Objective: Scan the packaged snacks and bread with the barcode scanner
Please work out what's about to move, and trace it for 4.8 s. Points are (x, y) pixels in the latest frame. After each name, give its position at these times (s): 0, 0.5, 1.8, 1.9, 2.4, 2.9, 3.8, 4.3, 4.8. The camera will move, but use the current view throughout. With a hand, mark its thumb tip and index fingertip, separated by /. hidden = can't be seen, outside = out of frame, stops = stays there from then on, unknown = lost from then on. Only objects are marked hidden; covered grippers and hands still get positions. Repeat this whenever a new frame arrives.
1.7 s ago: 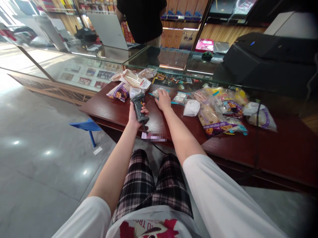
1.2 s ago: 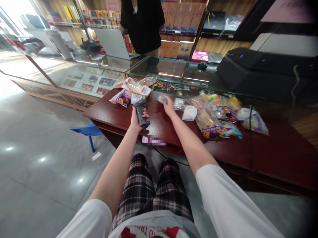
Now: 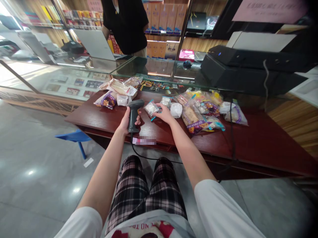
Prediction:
black handheld barcode scanner: (134, 114) (137, 116) (135, 114) (135, 114) (133, 113) (131, 112) (112, 108) stops
small clear snack packet with teal edge: (153, 110) (159, 100) (160, 106) (157, 106) (158, 106) (156, 108) stops
sandwich bread in white and clear wrapper: (121, 87) (121, 87) (121, 87) (121, 87) (121, 87) (121, 87) (121, 87) (121, 87) (151, 92)
left hand: (128, 106)/(141, 113) (133, 107)/(145, 116) (130, 106)/(142, 113) (129, 106)/(141, 112) (127, 104)/(139, 111) (124, 102)/(137, 110) (103, 99)/(118, 107) stops
right hand: (152, 114)/(154, 106) (160, 104)/(162, 95) (162, 107)/(157, 101) (160, 109)/(154, 104) (160, 110)/(159, 106) (159, 113)/(156, 108) (143, 110)/(140, 102) (135, 94)/(134, 95) (163, 94)/(161, 94)

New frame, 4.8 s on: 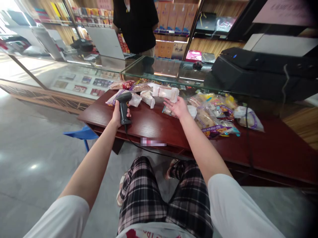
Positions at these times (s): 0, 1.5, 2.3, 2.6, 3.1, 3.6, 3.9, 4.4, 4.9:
black handheld barcode scanner: (123, 107) (146, 118) (149, 118) (149, 118) (148, 118) (148, 118) (148, 118) (147, 118) (139, 114)
sandwich bread in white and clear wrapper: (165, 93) (168, 104) (166, 98) (165, 99) (164, 100) (163, 100) (163, 100) (195, 93) (184, 99)
left hand: (115, 98)/(129, 105) (139, 107)/(153, 117) (144, 108)/(155, 117) (143, 108)/(155, 116) (143, 108)/(153, 117) (143, 108)/(154, 117) (142, 108)/(154, 118) (141, 108)/(152, 116) (130, 107)/(144, 111)
right hand: (177, 95)/(174, 95) (181, 99)/(183, 102) (179, 99)/(181, 104) (176, 101)/(178, 103) (173, 103)/(173, 102) (174, 103)/(176, 103) (174, 103)/(175, 104) (187, 100)/(184, 98) (168, 111)/(169, 107)

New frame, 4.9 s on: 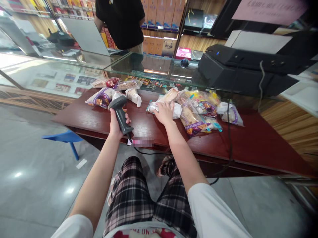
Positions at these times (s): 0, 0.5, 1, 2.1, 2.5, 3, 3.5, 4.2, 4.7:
black handheld barcode scanner: (120, 114) (119, 108) (120, 109) (120, 110) (120, 111) (120, 111) (119, 111) (118, 109) (108, 108)
bread in white and clear wrapper: (133, 97) (133, 97) (135, 92) (138, 94) (137, 94) (137, 95) (138, 96) (153, 93) (152, 91)
left hand: (109, 107)/(126, 111) (112, 99)/(126, 106) (114, 100)/(127, 107) (113, 101)/(126, 109) (113, 101)/(126, 109) (112, 100)/(126, 109) (112, 101)/(126, 109) (109, 101)/(124, 108) (95, 103)/(114, 105)
right hand: (154, 110)/(154, 105) (140, 106)/(143, 97) (143, 97)/(143, 98) (142, 97)/(142, 97) (141, 96)/(141, 96) (141, 97)/(141, 97) (143, 96)/(143, 97) (144, 102)/(144, 98) (140, 107)/(146, 100)

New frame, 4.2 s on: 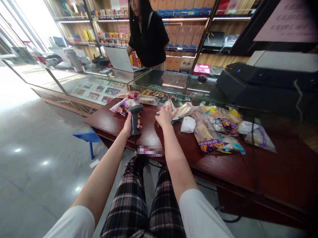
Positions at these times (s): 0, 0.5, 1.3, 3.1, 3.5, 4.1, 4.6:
black handheld barcode scanner: (135, 118) (127, 116) (124, 114) (134, 118) stops
bread in white and clear wrapper: (134, 103) (134, 103) (134, 103) (153, 100) (155, 101) (152, 104) (151, 105)
left hand: (129, 110)/(140, 117) (118, 111)/(132, 113) (115, 112)/(130, 112) (128, 109)/(141, 116) stops
right hand: (159, 113)/(159, 110) (155, 118)/(161, 112) (144, 119)/(140, 108) (158, 110)/(160, 106) (158, 110)/(162, 104) (156, 113)/(158, 105) (155, 113)/(157, 106)

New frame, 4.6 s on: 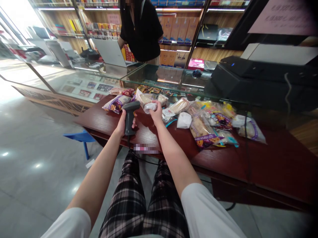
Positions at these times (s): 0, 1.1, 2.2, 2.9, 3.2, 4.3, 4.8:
black handheld barcode scanner: (129, 116) (129, 116) (122, 114) (121, 114) (121, 114) (130, 119) (132, 120)
bread in white and clear wrapper: (146, 101) (172, 96) (170, 104) stops
clear bread bag with purple trim: (141, 97) (141, 97) (141, 97) (139, 98) (147, 94) (158, 105) (158, 104)
left hand: (123, 107)/(136, 116) (123, 108)/(136, 115) (112, 108)/(126, 111) (112, 108)/(126, 111) (111, 108)/(125, 111) (126, 108)/(138, 118) (129, 109)/(141, 120)
right hand: (151, 110)/(152, 102) (168, 106)/(174, 96) (145, 113)/(141, 103) (144, 102)/(145, 97) (149, 94)/(149, 93) (164, 102)/(160, 103) (165, 102)/(159, 104)

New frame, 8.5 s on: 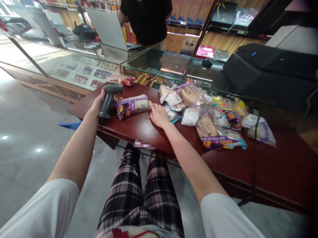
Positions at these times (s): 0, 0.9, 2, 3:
black handheld barcode scanner: hidden (108, 101) (113, 108) (107, 98)
clear bread bag with purple trim: (133, 106) (148, 108) (150, 98) (150, 99)
right hand: (150, 113)/(149, 104) (158, 101)/(159, 100) (153, 104)/(156, 105) (155, 111)/(152, 107)

